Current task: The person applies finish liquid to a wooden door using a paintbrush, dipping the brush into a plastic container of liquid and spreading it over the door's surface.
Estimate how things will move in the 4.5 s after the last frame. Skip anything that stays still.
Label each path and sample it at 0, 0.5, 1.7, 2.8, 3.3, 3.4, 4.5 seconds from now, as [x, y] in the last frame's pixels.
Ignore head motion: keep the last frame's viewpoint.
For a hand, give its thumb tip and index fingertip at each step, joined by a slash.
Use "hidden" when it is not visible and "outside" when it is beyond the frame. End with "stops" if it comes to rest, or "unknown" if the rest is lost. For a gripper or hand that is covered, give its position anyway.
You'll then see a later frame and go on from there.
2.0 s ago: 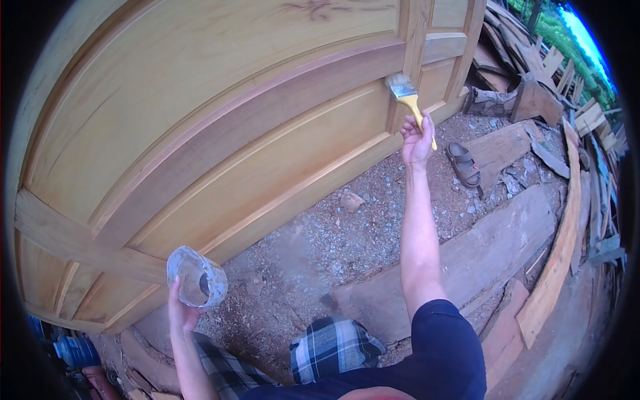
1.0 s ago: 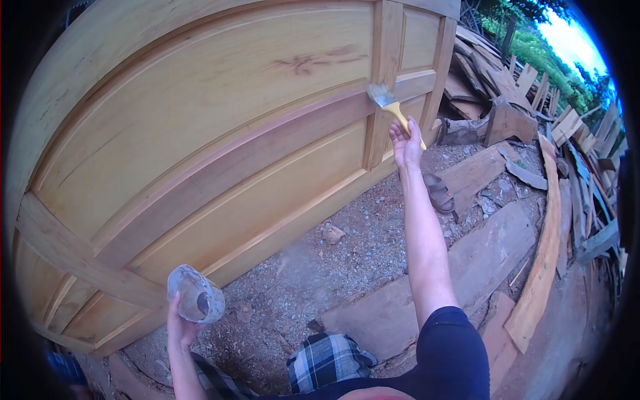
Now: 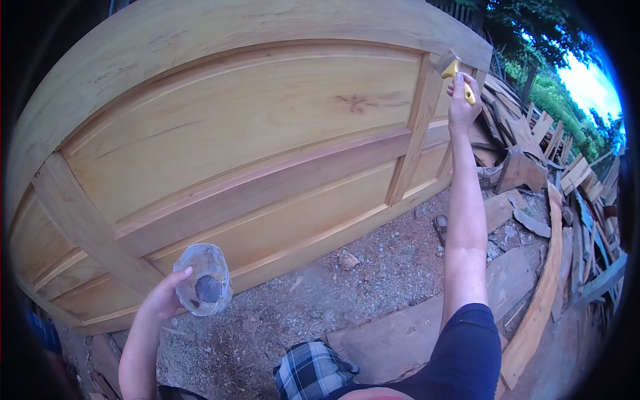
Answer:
yellow-handled paintbrush: [453, 71] outside outside [350, 94] [157, 228] [193, 201] [165, 293]
translucent plastic container: [203, 280] [215, 289] [154, 327] [121, 300] [153, 288] [155, 288] [109, 299]
left hand: [189, 270]/[199, 267] [197, 281]/[211, 276] [133, 323]/[153, 307] [102, 304]/[123, 292] [133, 290]/[150, 280] [135, 290]/[152, 281] [93, 305]/[108, 295]
right hand: [459, 75]/[456, 74] outside outside [378, 93]/[378, 97] [188, 238]/[181, 232] [218, 216]/[212, 208] [182, 307]/[176, 303]

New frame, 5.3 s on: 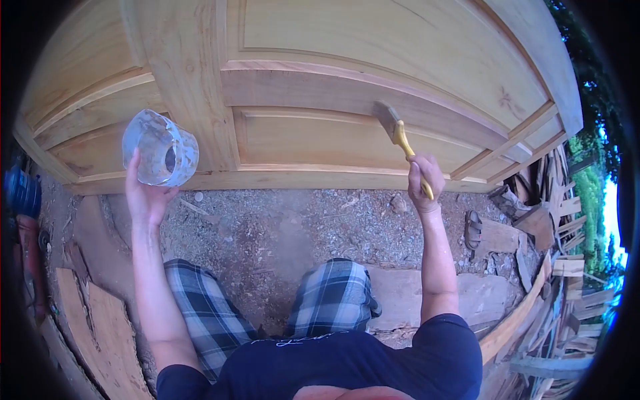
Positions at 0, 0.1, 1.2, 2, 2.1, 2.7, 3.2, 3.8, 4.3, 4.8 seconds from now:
yellow-handled paintbrush: [401, 137] [462, 150] [468, 144] [490, 169] [465, 183] [435, 158] [460, 161] [465, 184] [447, 185] [333, 188]
translucent plastic container: [160, 150] [160, 152] [176, 152] [171, 156] stops
left hand: [134, 150]/[154, 146] [136, 151]/[155, 147] [154, 148]/[169, 144] [149, 151]/[166, 144] stops
right hand: [411, 162]/[412, 157] [472, 165]/[470, 161] [474, 161]/[473, 157] [496, 184]/[492, 179] [474, 196]/[471, 192] [441, 172]/[446, 169] [452, 170]/[458, 168] [462, 184]/[462, 183] [442, 192]/[443, 189] [337, 203]/[340, 200]

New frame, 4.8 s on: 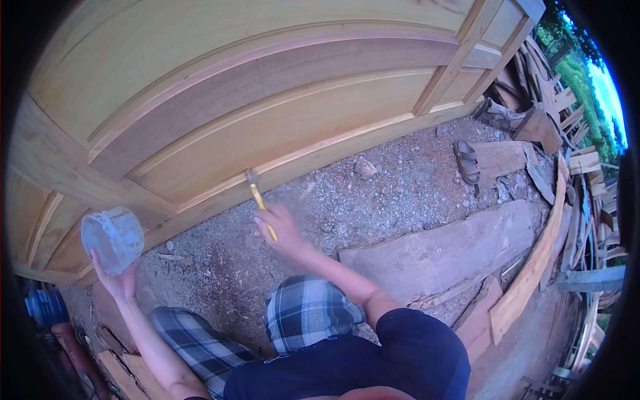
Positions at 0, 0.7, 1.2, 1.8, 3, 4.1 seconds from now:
yellow-handled paintbrush: [258, 197] [266, 152] [419, 91] [133, 220] [243, 192] [193, 249]
translucent plastic container: [112, 240] [104, 252] [102, 255] [95, 263] [103, 255] [107, 252]
left hand: [92, 252]/[105, 232] [84, 266]/[96, 244] [83, 269]/[96, 250] [77, 278]/[91, 257] [83, 267]/[98, 249] [87, 263]/[100, 246]
right hand: [269, 211]/[271, 206] [255, 191]/[258, 183] [409, 86]/[411, 86] [149, 247]/[145, 242] [261, 220]/[257, 215] [207, 267]/[206, 264]

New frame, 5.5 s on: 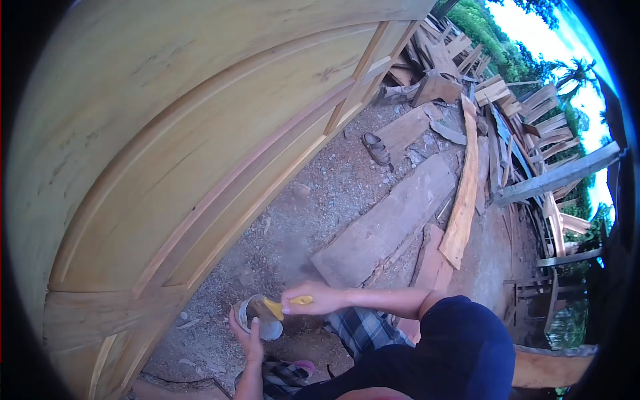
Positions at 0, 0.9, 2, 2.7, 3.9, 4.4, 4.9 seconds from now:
yellow-handled paintbrush: [277, 308] outside outside outside [473, 81] [403, 45] [448, 30]
translucent plastic container: [258, 318] [336, 230] outside [439, 26] [435, 114] [383, 128] [377, 113]
left hand: [257, 321]/[232, 309] [324, 212]/[280, 220] outside [436, 5]/[416, 25] [438, 108]/[422, 118] [384, 122]/[371, 133] [383, 109]/[364, 113]
right hand: [286, 313]/[291, 309] [465, 3]/[462, 7] outside outside [477, 87]/[472, 83] [408, 68]/[409, 63] [447, 37]/[447, 34]

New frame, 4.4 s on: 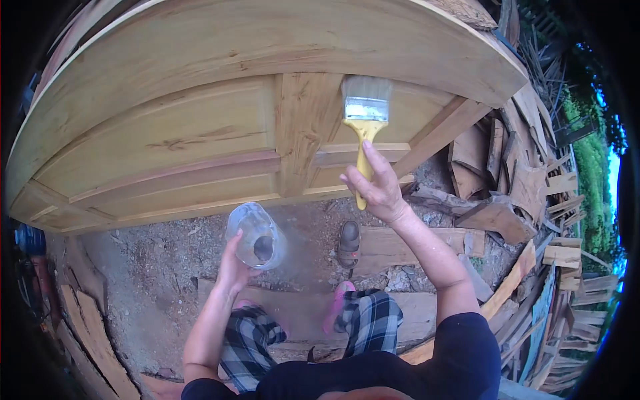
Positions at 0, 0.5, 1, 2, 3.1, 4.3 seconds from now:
yellow-handled paintbrush: [365, 130] [441, 122] [435, 132] [435, 179] [470, 156] [474, 142]
translucent plastic container: [256, 236] [278, 213] [266, 229] [268, 221] [272, 220] [282, 224]
left hand: [238, 231]/[251, 230] [261, 215]/[272, 203] [249, 233]/[262, 217] [252, 221]/[261, 211] [261, 217]/[265, 211] [272, 223]/[271, 214]
right hand: [345, 177]/[349, 170] [433, 143]/[439, 133] [444, 149]/[440, 143] [443, 186]/[443, 186] [482, 170]/[481, 168] [480, 164]/[480, 154]

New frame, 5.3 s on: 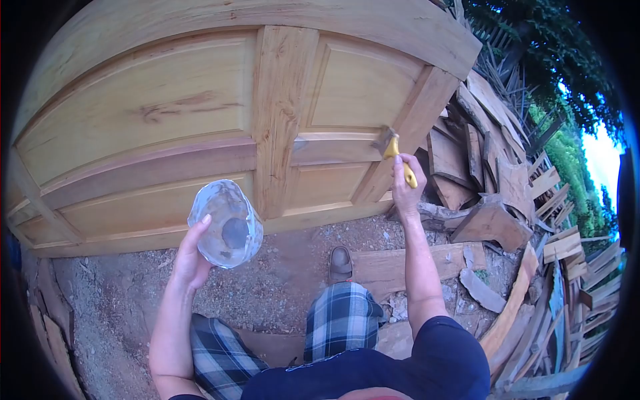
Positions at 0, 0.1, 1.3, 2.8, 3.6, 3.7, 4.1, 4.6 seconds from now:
yellow-handled paintbrush: [394, 149] [425, 142] [261, 141] [308, 117] [386, 182] [353, 185] [313, 221] [320, 221]
translucent plastic container: [226, 224] [223, 223] [177, 214] [190, 206] [213, 207] [217, 207] [215, 213] [215, 214]
left hand: [204, 217]/[217, 208] [202, 217]/[216, 207] [156, 216]/[174, 202] [172, 206]/[185, 199] [197, 203]/[206, 198] [201, 202]/[208, 200] [201, 205]/[207, 205] [202, 207]/[205, 207]
right hand: [398, 160]/[398, 160] [419, 151]/[419, 150] [272, 182]/[267, 174] [305, 155]/[301, 148] [383, 193]/[384, 192] [348, 198]/[350, 196] [316, 229]/[316, 229] [324, 230]/[324, 228]

